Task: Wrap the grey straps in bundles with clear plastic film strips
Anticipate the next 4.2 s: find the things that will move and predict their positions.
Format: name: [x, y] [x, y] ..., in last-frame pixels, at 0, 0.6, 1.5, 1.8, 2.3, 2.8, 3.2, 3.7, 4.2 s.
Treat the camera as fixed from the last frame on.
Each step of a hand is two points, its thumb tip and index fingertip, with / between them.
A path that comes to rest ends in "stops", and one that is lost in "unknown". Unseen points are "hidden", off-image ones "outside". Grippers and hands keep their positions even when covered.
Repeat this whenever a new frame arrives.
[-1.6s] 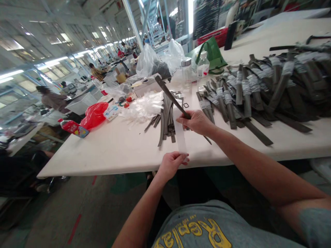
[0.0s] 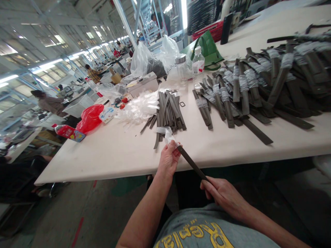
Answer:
grey strap: [202, 175] [203, 175] [204, 174] [203, 175] [189, 156] [194, 135] [185, 142] [182, 150] [219, 116]
clear plastic film sleeve: [169, 136] [168, 136] [169, 135] [172, 136] [167, 129] [187, 123] [176, 129] [180, 148] [212, 109]
left hand: [173, 139]/[174, 143] [175, 140]/[174, 144] [178, 140]/[177, 142] [180, 143]/[180, 146] [179, 139]/[179, 141] [180, 119]/[181, 123] [180, 132]/[182, 130] [167, 133]/[168, 130] [184, 150]/[184, 146]
right hand: [203, 180]/[204, 192] [203, 181]/[204, 194] [203, 179]/[204, 192] [202, 180]/[205, 195] [193, 161]/[191, 169] [197, 144]/[194, 152] [191, 152]/[189, 161] [190, 158]/[190, 168] [219, 117]/[217, 125]

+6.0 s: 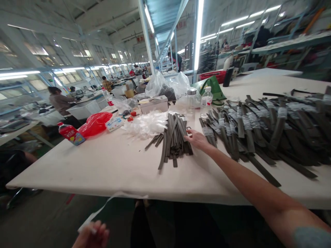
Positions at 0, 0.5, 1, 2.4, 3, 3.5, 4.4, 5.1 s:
clear plastic film sleeve: [98, 211] [95, 223] [92, 233] [92, 235] [104, 223] [124, 209] [137, 222] [196, 153]
grey strap: hidden [196, 134] [207, 134] [159, 223] [154, 230] [146, 223] [137, 226] [209, 140]
grey strap: hidden [195, 134] [204, 133] [162, 236] [156, 233] [148, 221] [166, 231] [272, 136]
grey strap: hidden [195, 134] [204, 133] [162, 236] [157, 231] [148, 220] [165, 225] [273, 136]
right hand: [185, 137]/[186, 133] [185, 129]/[187, 129] [196, 129]/[194, 132] [167, 246]/[163, 238] outside [145, 236]/[154, 245] [167, 236]/[170, 244] [258, 137]/[255, 140]

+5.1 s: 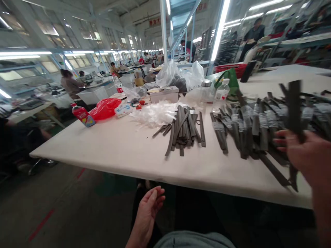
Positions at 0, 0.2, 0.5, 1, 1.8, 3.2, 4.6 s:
clear plastic film sleeve: [203, 146] [218, 134] [238, 117] stops
grey strap: [221, 134] [239, 119] stops
grey strap: [295, 134] [265, 148] [230, 164] [234, 159] [226, 159] [217, 193] [210, 191]
grey strap: [296, 134] [268, 147] [233, 162] [241, 158] [232, 157] [220, 197] [209, 192]
clear plastic film sleeve: hidden hidden hidden hidden [182, 144] [180, 148] [181, 153]
clear plastic film sleeve: hidden hidden hidden hidden [177, 128] [170, 137] [170, 137]
left hand: [157, 190]/[158, 187] [155, 179]/[157, 176] [165, 149]/[166, 147] [176, 121]/[176, 118] [183, 151]/[186, 152] [184, 150]/[182, 152] [192, 158]/[190, 160]

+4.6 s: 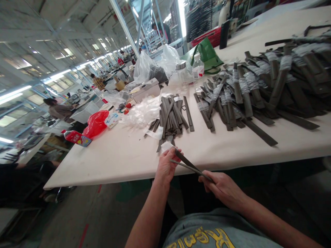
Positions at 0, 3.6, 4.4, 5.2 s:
grey strap: [202, 175] [232, 134] [237, 133] [236, 134]
clear plastic film sleeve: [155, 134] [155, 134] [155, 134] [155, 124]
right hand: [201, 177]/[202, 185] [232, 134]/[225, 138] [227, 134]/[225, 135] [227, 135]/[224, 136]

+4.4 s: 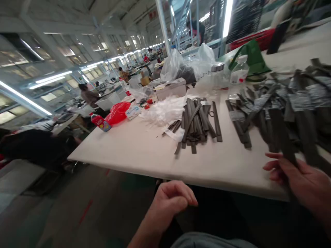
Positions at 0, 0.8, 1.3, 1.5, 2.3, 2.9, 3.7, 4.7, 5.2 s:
grey strap: [290, 157] [289, 157] [281, 158] [242, 168] [201, 161] [196, 163] [193, 209] [175, 207] [165, 195]
clear plastic film sleeve: [174, 134] [180, 124] [180, 115] [189, 133] [204, 217] [173, 192] [136, 183] [126, 194] [140, 193]
left hand: [184, 193]/[184, 197] [179, 129]/[179, 132] [186, 122]/[184, 120] [199, 144]/[201, 141] [178, 186]/[185, 176] [173, 196]/[174, 198] [145, 186]/[147, 187] [150, 197]/[153, 194] [162, 194]/[165, 189]
right hand: [275, 155]/[266, 155] [278, 156]/[266, 156] [266, 153]/[257, 156] [232, 157]/[219, 168] [189, 170]/[192, 171] [191, 169]/[190, 175] [194, 215]/[199, 219] [175, 211]/[183, 224] [170, 199]/[177, 211]

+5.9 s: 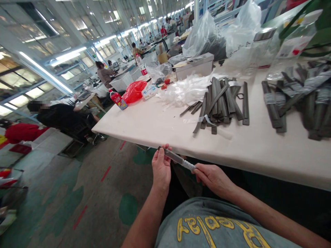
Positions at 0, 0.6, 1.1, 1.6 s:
grey strap: [192, 168] [184, 160] [195, 161] outside
clear plastic film sleeve: [182, 162] [175, 153] [192, 158] outside
left hand: [164, 150]/[164, 148] [180, 156]/[179, 154] [190, 152]/[189, 151] [195, 163]/[195, 160]
right hand: [193, 170]/[197, 179] [201, 175]/[200, 181] [208, 175]/[208, 180] outside

